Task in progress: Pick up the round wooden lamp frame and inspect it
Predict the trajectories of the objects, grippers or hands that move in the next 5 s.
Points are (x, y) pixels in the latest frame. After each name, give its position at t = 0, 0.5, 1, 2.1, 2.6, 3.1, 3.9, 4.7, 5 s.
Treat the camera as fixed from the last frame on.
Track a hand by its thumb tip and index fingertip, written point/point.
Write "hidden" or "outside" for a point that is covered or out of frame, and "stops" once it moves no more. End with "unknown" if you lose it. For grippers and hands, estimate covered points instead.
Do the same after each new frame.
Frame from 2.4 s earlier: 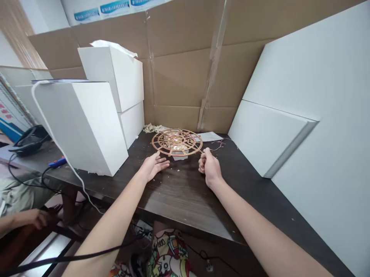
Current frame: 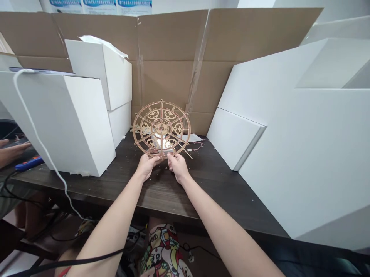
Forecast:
round wooden lattice lamp frame: (161, 128) (162, 126) (166, 127) (170, 132) (167, 130) (166, 129) (162, 130) stops
left hand: (163, 157)/(160, 152) (163, 158)/(160, 153) (165, 158)/(162, 155) (161, 155)/(157, 150) (148, 152)/(150, 150) (149, 152)/(148, 151) (151, 152)/(150, 152) (150, 152)/(148, 152) (149, 154)/(147, 152)
right hand: (166, 152)/(170, 157) (172, 149)/(171, 154) (173, 150)/(175, 156) (173, 149)/(176, 158) (172, 152)/(170, 155) (170, 153)/(169, 157) (170, 154)/(169, 157) stops

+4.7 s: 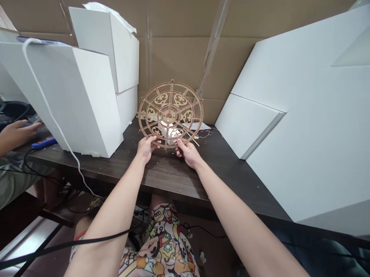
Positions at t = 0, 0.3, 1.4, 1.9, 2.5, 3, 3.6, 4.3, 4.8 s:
round wooden lattice lamp frame: (170, 115) (170, 115) (178, 118) (181, 122) (182, 123) (180, 123) (181, 125) (190, 127) (191, 126)
left hand: (157, 136)/(154, 136) (156, 138)/(154, 136) (154, 132)/(156, 130) (156, 135)/(159, 132) (159, 138)/(159, 135) (160, 138)/(157, 137) (152, 132)/(154, 131) (163, 136)/(161, 136) (163, 136)/(162, 135)
right hand: (177, 139)/(173, 143) (177, 139)/(173, 144) (192, 129)/(192, 136) (206, 131)/(195, 131) (206, 128)/(198, 129) (204, 128)/(195, 130) (207, 127)/(197, 130) (218, 128)/(208, 130) (219, 126)/(210, 131)

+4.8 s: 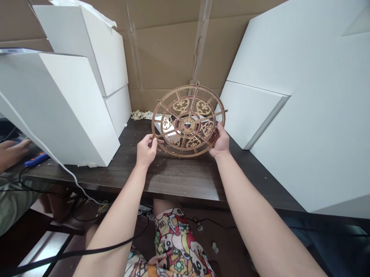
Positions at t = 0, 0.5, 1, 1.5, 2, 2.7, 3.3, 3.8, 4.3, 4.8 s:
round wooden lattice lamp frame: (188, 123) (186, 123) (185, 123) (185, 123) (185, 124) (178, 131) (172, 130) stops
left hand: (160, 137)/(159, 137) (158, 137)/(158, 137) (156, 138)/(158, 138) (157, 138)/(159, 138) (157, 138)/(158, 139) (147, 137)/(150, 136) (149, 133)/(151, 130) (150, 127)/(152, 125) (148, 124)/(151, 124) (147, 125)/(150, 124)
right hand: (218, 119)/(209, 125) (220, 119)/(207, 124) (220, 119)/(207, 125) (221, 119)/(207, 125) (221, 119)/(208, 125) (208, 122)/(204, 125) (197, 126)/(192, 126) (192, 126)/(191, 129) (191, 129)/(190, 131) (190, 129)/(191, 132)

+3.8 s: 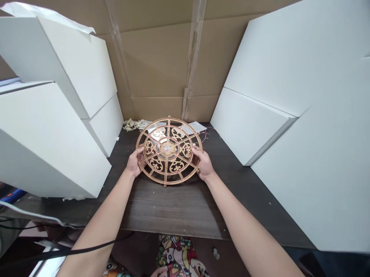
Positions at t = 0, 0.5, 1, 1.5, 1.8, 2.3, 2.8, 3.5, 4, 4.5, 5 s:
round wooden lattice lamp frame: (168, 148) (166, 148) (166, 149) (167, 149) (166, 150) (164, 151) (161, 150) (161, 149) (159, 150) stops
left hand: (143, 148)/(146, 145) (141, 146)/(144, 144) (140, 147)/(143, 144) (142, 148)/(145, 145) (143, 148)/(144, 146) (146, 145)/(132, 135) (148, 146)/(128, 134) (146, 145)/(127, 134) (145, 145)/(126, 135) (145, 146)/(127, 137) (145, 146)/(128, 139)
right hand: (190, 149)/(189, 150) (189, 151)/(188, 151) (188, 151)/(188, 152) (188, 150)/(188, 150) (188, 151)/(188, 151) (186, 151)/(187, 153) (186, 153)/(187, 154) (186, 153)/(185, 153) (186, 155)/(182, 153) (183, 154)/(181, 157) (182, 153)/(180, 155)

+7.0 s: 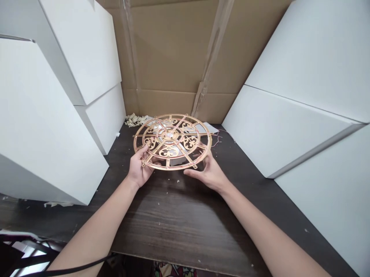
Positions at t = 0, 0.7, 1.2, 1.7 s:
round wooden lattice lamp frame: (171, 136) (181, 142) (183, 145) (188, 148)
left hand: (149, 145)/(157, 141) (156, 149)/(166, 144) (158, 151)/(166, 145) (161, 152)/(171, 148)

